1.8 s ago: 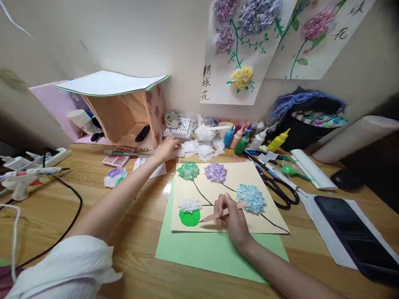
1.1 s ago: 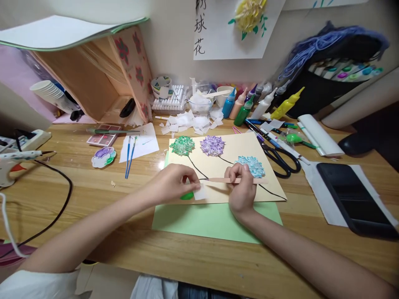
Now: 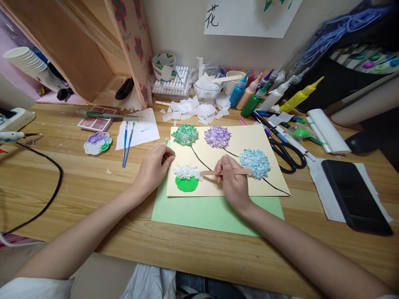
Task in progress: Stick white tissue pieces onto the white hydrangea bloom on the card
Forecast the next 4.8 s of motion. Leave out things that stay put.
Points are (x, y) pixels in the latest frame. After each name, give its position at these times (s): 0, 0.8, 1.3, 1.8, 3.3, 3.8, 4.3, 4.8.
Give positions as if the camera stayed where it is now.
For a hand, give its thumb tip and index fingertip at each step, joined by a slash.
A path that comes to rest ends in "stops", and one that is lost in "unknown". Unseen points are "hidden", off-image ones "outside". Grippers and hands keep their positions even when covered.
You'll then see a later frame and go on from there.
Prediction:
left hand: (173, 156)/(174, 157) (174, 157)/(174, 157) (174, 157)/(175, 157) (173, 157)/(175, 157) (171, 115)/(170, 118) (165, 121)/(162, 125) (173, 116)/(171, 120) (164, 153)/(162, 158)
right hand: (225, 156)/(218, 173) (226, 157)/(218, 176) (221, 161)/(215, 178) (219, 162)/(214, 180) (238, 156)/(226, 175) (238, 153)/(228, 172) stops

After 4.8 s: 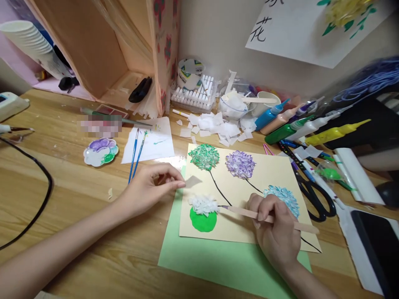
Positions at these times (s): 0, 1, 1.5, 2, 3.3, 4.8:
flat wooden craft tool: (267, 218) (232, 251) (226, 257) (232, 240) (233, 238) (263, 235)
small white tissue piece: (193, 181) (196, 214) (192, 212) (196, 209) (197, 210) hidden
left hand: (185, 183)/(181, 187) (187, 207)/(188, 209) (188, 203)/(188, 204) (190, 200)/(189, 201) (191, 199)/(189, 201) (180, 159)/(179, 163)
right hand: (278, 199)/(262, 222) (223, 241)/(213, 247) (209, 239)/(207, 246) (222, 221)/(215, 233) (223, 220)/(215, 231) (264, 209)/(257, 235)

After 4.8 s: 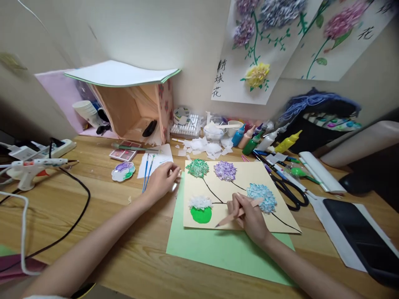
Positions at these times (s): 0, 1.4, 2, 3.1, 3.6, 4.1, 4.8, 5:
flat wooden craft tool: (239, 213) (226, 220) (219, 224) (219, 217) (228, 220) (217, 218) (215, 198) (217, 209)
small white tissue piece: (180, 173) (197, 211) (192, 209) (198, 223) (197, 208) (194, 208) stops
left hand: (179, 169)/(179, 173) (195, 205)/(190, 206) (191, 194)/(189, 197) (195, 219)/(194, 220) (193, 204)/(190, 207) (189, 202)/(188, 201) (183, 192)/(187, 192) (183, 192)/(187, 192)
right hand: (236, 193)/(237, 215) (222, 208)/(216, 224) (213, 218)/(210, 228) (214, 210)/(211, 222) (225, 209)/(217, 222) (211, 212)/(209, 223) (210, 185)/(206, 202) (212, 197)/(210, 214)

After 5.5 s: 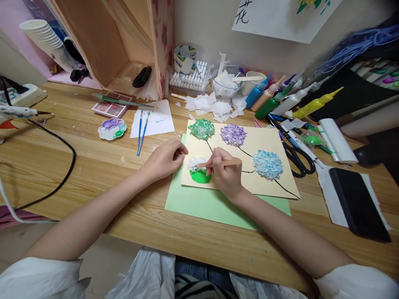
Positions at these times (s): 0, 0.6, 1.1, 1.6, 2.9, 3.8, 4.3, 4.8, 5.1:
flat wooden craft tool: (219, 164) (219, 183) (217, 177) (218, 168) (232, 172) (240, 184) (240, 185) (236, 179) (238, 176)
left hand: (182, 155)/(186, 155) (182, 155)/(186, 156) (182, 155)/(186, 155) (183, 155)/(187, 156) (182, 155)/(186, 156) (183, 108)/(182, 111) (187, 100)/(185, 103) (190, 108)/(189, 108) (198, 103)/(192, 108)
right hand: (212, 151)/(209, 170) (213, 173)/(211, 187) (210, 168)/(209, 182) (211, 156)/(209, 173) (230, 156)/(218, 176) (242, 165)/(231, 186) (243, 166)/(231, 186) (241, 160)/(231, 181) (242, 158)/(232, 178)

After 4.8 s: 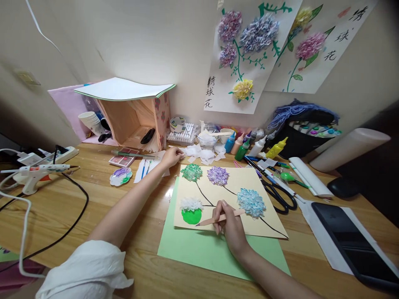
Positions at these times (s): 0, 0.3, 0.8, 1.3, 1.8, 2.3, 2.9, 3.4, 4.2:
flat wooden craft tool: (220, 218) (222, 215) (219, 206) (213, 220) (216, 227) (212, 227) (211, 220) (191, 199) (193, 199)
small white tissue piece: (183, 153) (183, 154) (193, 208) (197, 217) (191, 211) (191, 210) (191, 209) (189, 208) (187, 207)
left hand: (184, 156)/(184, 155) (185, 157)/(182, 159) (194, 215)/(189, 202) (195, 216)/(192, 209) (187, 214)/(189, 207) (187, 212)/(189, 206) (178, 193)/(186, 188) stops
right hand: (221, 200)/(217, 220) (222, 198)/(218, 216) (211, 203)/(206, 203) (198, 221)/(206, 222) (209, 218)/(202, 229) (207, 218)/(201, 232) (205, 210)/(201, 225) (185, 183)/(189, 206) (191, 192)/(195, 213)

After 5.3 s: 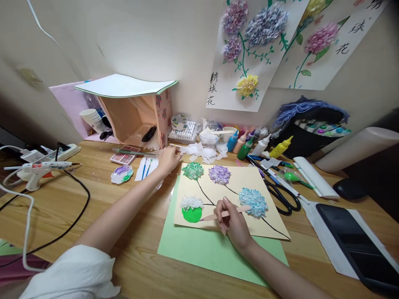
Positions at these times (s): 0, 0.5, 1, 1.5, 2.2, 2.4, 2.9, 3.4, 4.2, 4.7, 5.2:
flat wooden craft tool: (224, 213) (224, 213) (227, 214) (228, 220) (212, 222) (212, 223) (196, 198) (214, 211) (196, 196) (228, 214) (230, 214)
small white tissue piece: hidden (193, 154) (187, 186) (195, 211) (189, 211) (189, 210) (188, 208) (187, 209) (187, 207) hidden hidden
left hand: (181, 154)/(180, 154) (191, 157)/(190, 158) (188, 184)/(184, 183) (190, 210)/(193, 206) (183, 183)/(185, 185) (183, 188)/(185, 186) (183, 188)/(185, 186) (183, 188)/(185, 186) (182, 188)/(184, 186) (183, 155)/(184, 156) (187, 150)/(187, 150)
right hand: (223, 196)/(219, 220) (223, 196)/(219, 220) (227, 197)/(222, 220) (223, 205)/(216, 224) (203, 216)/(206, 232) (203, 217)/(206, 231) (193, 188)/(196, 208) (202, 198)/(206, 218) (196, 186)/(200, 208) (223, 200)/(222, 221) (225, 198)/(223, 220)

